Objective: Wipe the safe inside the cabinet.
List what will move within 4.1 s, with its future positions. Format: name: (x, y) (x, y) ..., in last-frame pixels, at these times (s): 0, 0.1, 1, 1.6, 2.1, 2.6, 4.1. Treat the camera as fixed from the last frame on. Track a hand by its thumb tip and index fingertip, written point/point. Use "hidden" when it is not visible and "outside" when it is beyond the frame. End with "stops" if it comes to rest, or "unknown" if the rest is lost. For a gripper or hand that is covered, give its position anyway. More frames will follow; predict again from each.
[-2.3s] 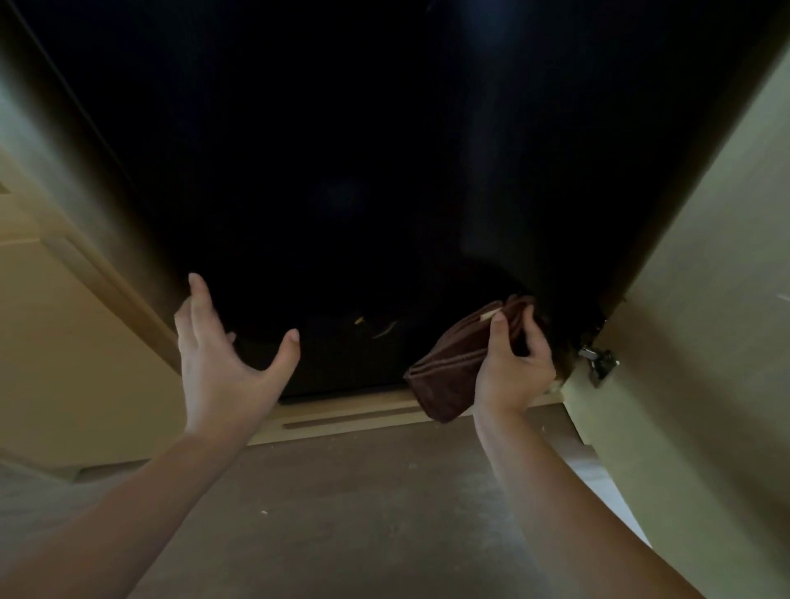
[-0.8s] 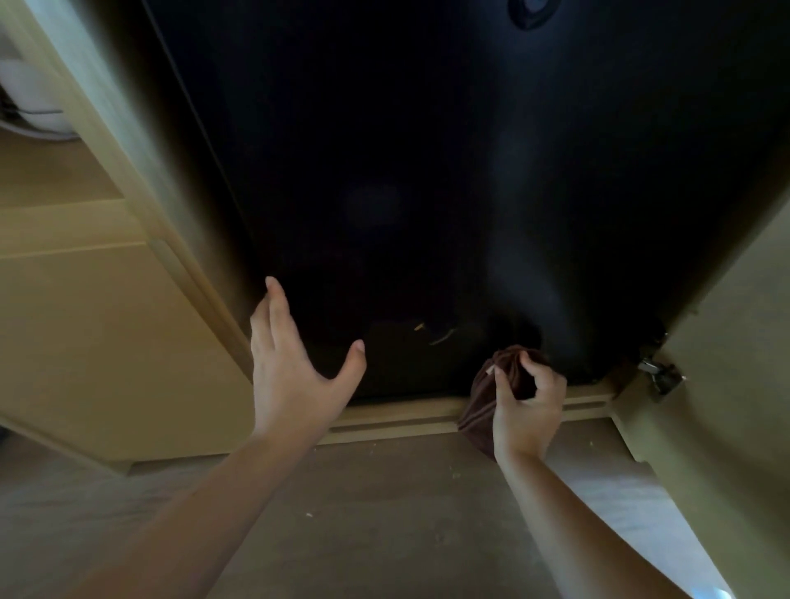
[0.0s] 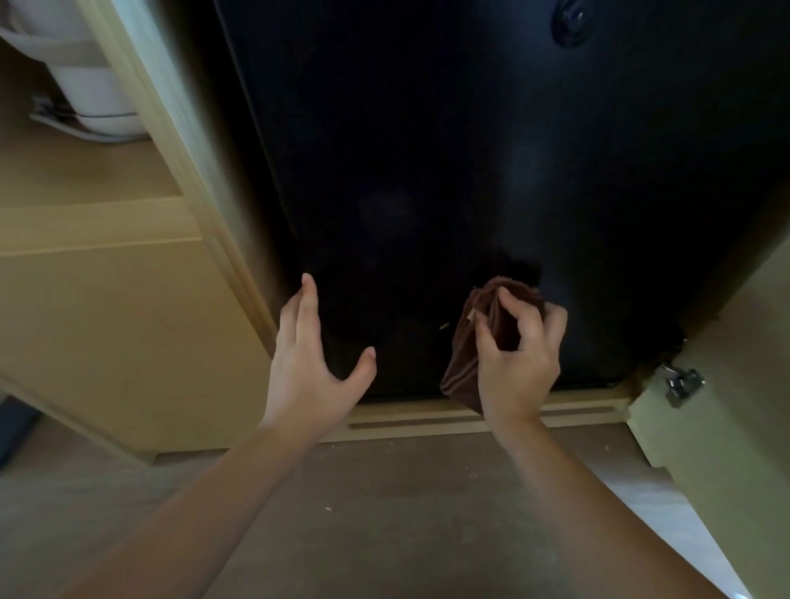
brown cleaning rag: (484, 340) (481, 361) (434, 366) (425, 408) (407, 379) (399, 352) (336, 439)
left hand: (376, 346)/(306, 264) (371, 351)/(305, 268) (373, 390)/(311, 319) (366, 385)/(311, 312) (359, 384)/(310, 315) (294, 408)/(266, 341) (273, 432)/(248, 360)
right hand: (477, 314)/(500, 292) (472, 339)/(489, 317) (438, 323)/(455, 311) (416, 388)/(427, 375) (407, 339)/(421, 324) (391, 323)/(407, 304) (328, 409)/(335, 396)

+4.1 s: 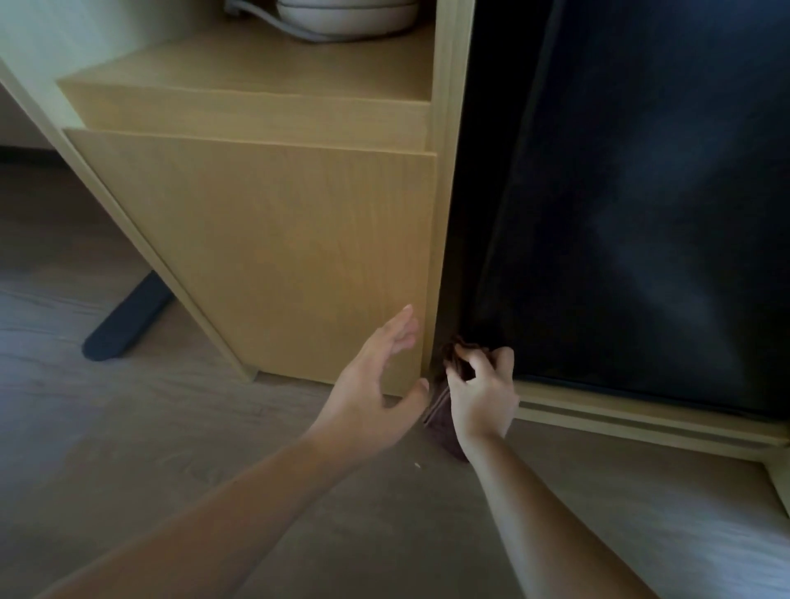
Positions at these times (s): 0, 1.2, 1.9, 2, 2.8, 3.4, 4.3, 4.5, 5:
brown cleaning rag: (449, 401) (587, 434) (738, 443) (751, 421) outside outside outside outside outside
left hand: (423, 382)/(415, 302) (508, 382)/(478, 301) (504, 376)/(467, 298) (506, 374)/(466, 301) (560, 241)/(499, 150) (561, 241)/(501, 153) (623, 173)/(525, 64) (647, 173)/(531, 65) (585, 192)/(541, 56)
right hand: (443, 370)/(454, 358) (596, 388)/(606, 385) (774, 388)/outside outside outside outside outside outside outside

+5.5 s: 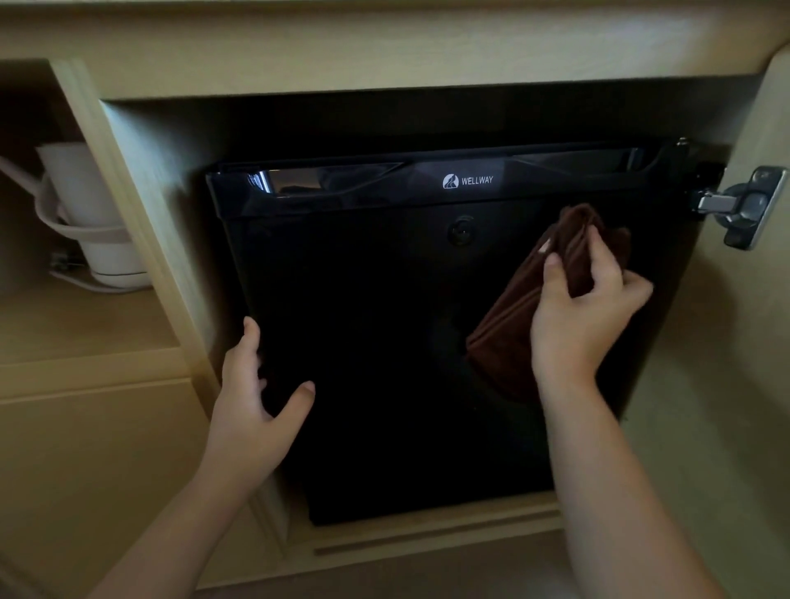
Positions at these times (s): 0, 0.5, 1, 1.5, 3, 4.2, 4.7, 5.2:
brown cleaning rag: (535, 303) (471, 302) (443, 322) (594, 359) (383, 354) (401, 341) (427, 360) (465, 402)
left hand: (310, 380)/(252, 312) (308, 381)/(250, 311) (310, 377)/(247, 310) (320, 378)/(248, 307) (311, 384)/(250, 312) (277, 367)/(225, 313) (313, 403)/(257, 343) (363, 437)/(269, 375)
right hand: (548, 254)/(587, 226) (475, 268)/(503, 227) (428, 311)/(447, 266) (606, 325)/(635, 299) (359, 364)/(368, 318) (381, 338)/(376, 303) (404, 362)/(425, 314) (456, 404)/(456, 365)

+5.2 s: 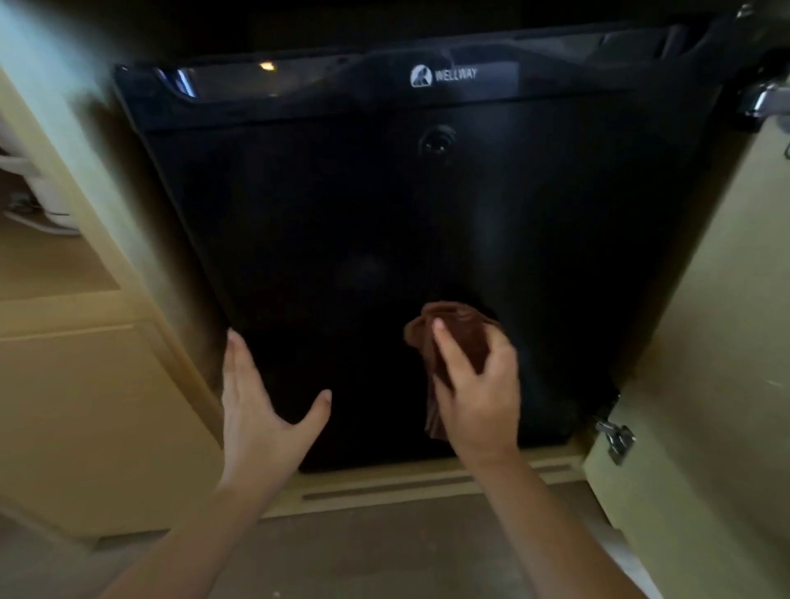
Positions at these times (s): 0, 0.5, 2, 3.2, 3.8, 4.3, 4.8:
brown cleaning rag: (449, 356) (578, 384) (381, 415) (350, 436) (495, 486) (450, 491) (422, 470)
left hand: (333, 391)/(226, 323) (332, 388)/(234, 320) (271, 424)/(224, 366) (234, 448)/(201, 383) (331, 454)/(301, 392) (359, 434)/(359, 384) (239, 379)/(248, 343)
right hand: (440, 358)/(440, 316) (572, 361)/(607, 334) (373, 407)/(385, 361) (342, 443)/(309, 413) (471, 450)/(469, 408) (400, 433)/(387, 393) (352, 407)/(337, 355)

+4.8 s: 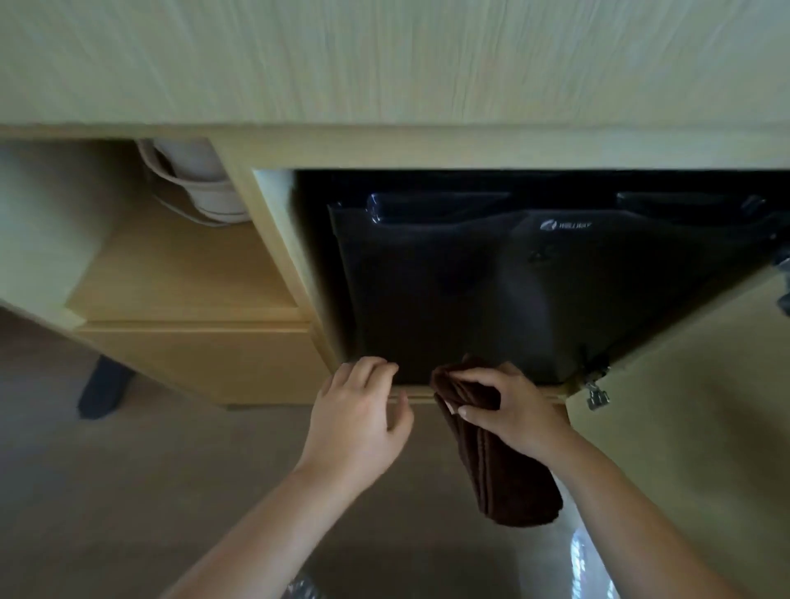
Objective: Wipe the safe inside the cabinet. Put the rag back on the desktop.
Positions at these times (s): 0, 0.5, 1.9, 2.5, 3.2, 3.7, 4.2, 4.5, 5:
brown cleaning rag: (496, 450) (734, 563) hidden outside outside outside outside outside outside
right hand: (455, 406)/(443, 368) (595, 387)/(515, 186) unknown

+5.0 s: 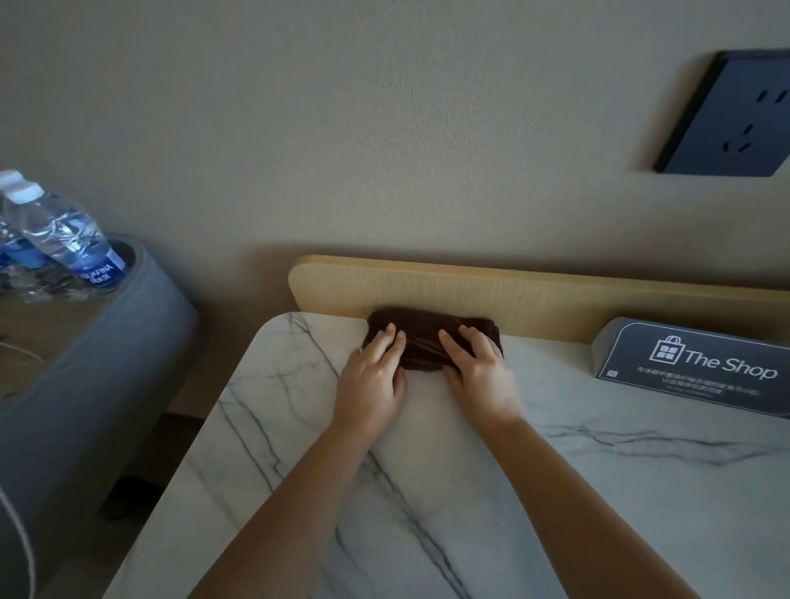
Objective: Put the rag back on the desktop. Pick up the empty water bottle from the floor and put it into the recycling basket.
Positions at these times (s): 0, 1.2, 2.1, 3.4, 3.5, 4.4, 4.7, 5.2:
brown cleaning rag: (431, 338) (447, 331) (447, 331) (447, 331) hidden hidden hidden hidden
left hand: (395, 371)/(399, 337) outside unknown
right hand: (449, 364)/(445, 332) outside unknown

